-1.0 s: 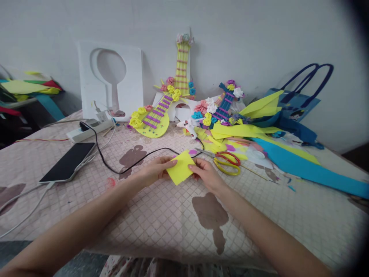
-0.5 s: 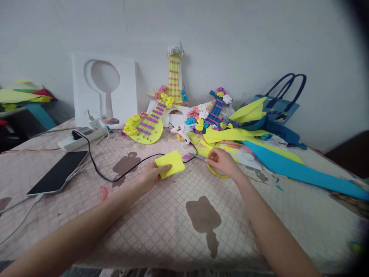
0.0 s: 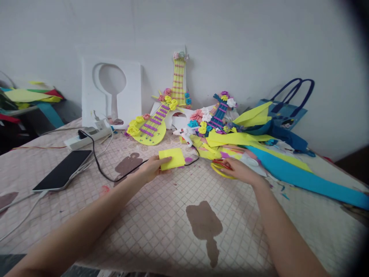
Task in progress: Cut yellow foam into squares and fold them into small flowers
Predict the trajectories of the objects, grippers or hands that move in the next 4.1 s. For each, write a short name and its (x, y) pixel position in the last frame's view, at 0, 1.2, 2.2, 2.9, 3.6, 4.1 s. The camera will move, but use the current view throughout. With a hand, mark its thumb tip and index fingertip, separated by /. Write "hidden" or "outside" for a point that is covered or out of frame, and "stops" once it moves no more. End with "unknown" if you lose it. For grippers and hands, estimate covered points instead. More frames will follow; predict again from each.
red and yellow scissors: (221, 167) (184, 193) (185, 190) (186, 188) stops
folded yellow foam sheet: (171, 158) (162, 147) (165, 150) stops
left hand: (173, 159)/(173, 157) (160, 148)/(162, 147) (167, 155)/(168, 152) stops
right hand: (220, 170)/(225, 170) (192, 177)/(169, 206) (193, 175)/(173, 200) (192, 175)/(178, 199) stops

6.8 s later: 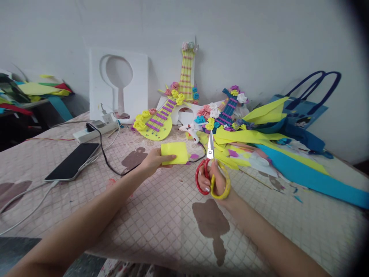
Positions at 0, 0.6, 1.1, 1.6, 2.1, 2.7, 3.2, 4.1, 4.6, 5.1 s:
red and yellow scissors: (212, 168) (212, 167) (212, 167) (202, 172) (210, 167) (216, 166) (213, 166) (196, 188) stops
folded yellow foam sheet: (175, 153) (167, 141) (171, 146) (185, 194) (184, 181) (192, 172) (187, 169) (167, 148) (170, 148) (171, 149)
left hand: (177, 157)/(177, 152) (164, 138)/(164, 144) (166, 141)/(166, 146) (189, 180)/(186, 181) (187, 171)/(186, 170) (186, 160)/(191, 165) (188, 166)/(190, 165) (167, 145)/(168, 144) (171, 146)/(172, 144) (175, 152)/(175, 147)
right hand: (215, 160)/(202, 175) (214, 158)/(203, 171) (206, 161)/(200, 171) (189, 179)/(190, 179) (201, 166)/(196, 173) (200, 167)/(203, 168) (200, 165)/(202, 169) (202, 171)/(181, 200) (202, 171)/(180, 198) (202, 171)/(180, 195)

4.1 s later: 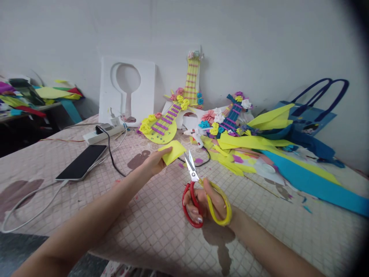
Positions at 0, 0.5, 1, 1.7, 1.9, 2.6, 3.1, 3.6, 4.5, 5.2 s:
red and yellow scissors: (201, 192) (201, 191) (202, 190) (203, 190) (203, 189) (203, 190) (203, 189) (205, 190) (205, 190) (206, 187)
folded yellow foam sheet: (172, 152) (175, 152) (176, 152) (176, 152) (176, 153) (176, 153) (178, 155) (178, 156) (180, 157) (181, 159)
left hand: (173, 149)/(173, 147) (176, 149)/(177, 148) (180, 156)/(180, 151) (180, 158)/(180, 151) (179, 157)/(180, 150) (179, 158)/(179, 151) (181, 160)/(181, 154) (182, 162)/(182, 156) (183, 165)/(182, 158) (183, 165)/(183, 159)
right hand: (207, 176)/(186, 204) (207, 176)/(185, 202) (207, 176)/(185, 199) (210, 175)/(192, 202) (209, 175)/(195, 202) (210, 176)/(197, 203) (210, 176)/(198, 201) (212, 175)/(197, 204) (212, 175)/(199, 202) (214, 174)/(202, 199)

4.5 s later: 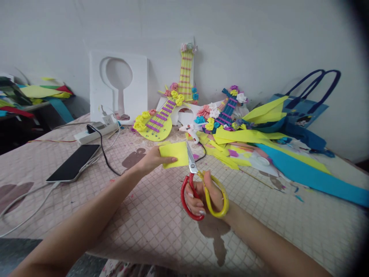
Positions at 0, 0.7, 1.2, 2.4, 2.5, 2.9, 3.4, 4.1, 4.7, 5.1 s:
red and yellow scissors: (199, 185) (201, 182) (206, 169) (216, 166) (216, 167) (213, 166) (214, 167) (214, 167) (208, 169) (213, 168)
folded yellow foam sheet: (175, 154) (176, 156) (182, 168) (192, 168) (190, 168) (185, 168) (191, 172) (190, 168) (188, 184) (189, 181)
left hand: (178, 161)/(177, 155) (178, 162)/(178, 155) (186, 170)/(185, 168) (184, 156)/(183, 154) (185, 160)/(189, 164) (184, 165)/(183, 157) (183, 159)/(185, 164) (183, 163)/(182, 167) (186, 165)/(190, 170) (187, 177)/(187, 178)
right hand: (207, 170)/(193, 197) (209, 169)/(197, 194) (193, 173)/(197, 177) (201, 169)/(206, 175) (200, 172)/(205, 177) (206, 163)/(198, 169) (200, 169)/(203, 171) (200, 168)/(202, 173) (194, 174)/(196, 173) (203, 164)/(198, 175)

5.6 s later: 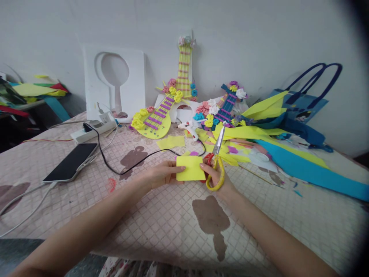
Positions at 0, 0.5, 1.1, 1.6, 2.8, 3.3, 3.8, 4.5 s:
red and yellow scissors: (214, 162) (200, 180) (194, 186) (197, 184) (198, 183) stops
folded yellow foam sheet: (190, 168) (172, 146) (169, 142) (173, 145) (170, 143) (173, 148) stops
left hand: (187, 169)/(190, 166) (170, 148)/(170, 147) (166, 145)/(166, 144) (172, 150)/(173, 146) (169, 148)/(171, 144) (172, 154)/(174, 148) (171, 153)/(174, 147) (172, 156)/(174, 152)
right hand: (200, 164)/(203, 166) (206, 167)/(186, 189) (200, 172)/(180, 199) (201, 169)/(181, 193) (202, 170)/(193, 194) (204, 169)/(188, 194) stops

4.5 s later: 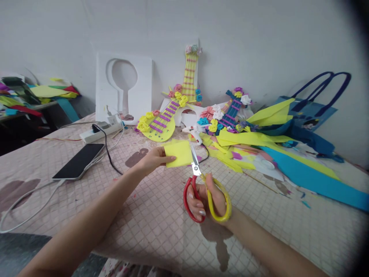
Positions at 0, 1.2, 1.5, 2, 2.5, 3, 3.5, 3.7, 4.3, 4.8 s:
red and yellow scissors: (202, 186) (203, 186) (203, 186) (203, 186) (215, 169) (214, 171) (216, 171) (219, 170) (215, 170) (207, 175)
folded yellow foam sheet: (179, 154) (179, 157) (179, 157) (178, 156) (182, 165) (190, 175) (192, 175) (193, 170) (192, 184) (187, 187)
yellow foam square: hidden hidden hidden hidden hidden (180, 153) (173, 127) (177, 144) stops
left hand: (176, 159)/(179, 155) (178, 163)/(180, 158) (177, 162)/(180, 156) (176, 161)/(179, 155) (179, 163)/(178, 166) (181, 157)/(177, 163) (178, 141)/(174, 132) (182, 139)/(177, 134) (191, 183)/(191, 175) (192, 180)/(191, 177)
right hand: (209, 173)/(193, 198) (210, 173)/(196, 198) (210, 173)/(198, 198) (211, 172)/(200, 197) (211, 164)/(201, 171) (199, 175)/(202, 176) (201, 174)/(205, 175) (204, 171)/(209, 174) (207, 166)/(199, 174) (196, 179)/(199, 184)

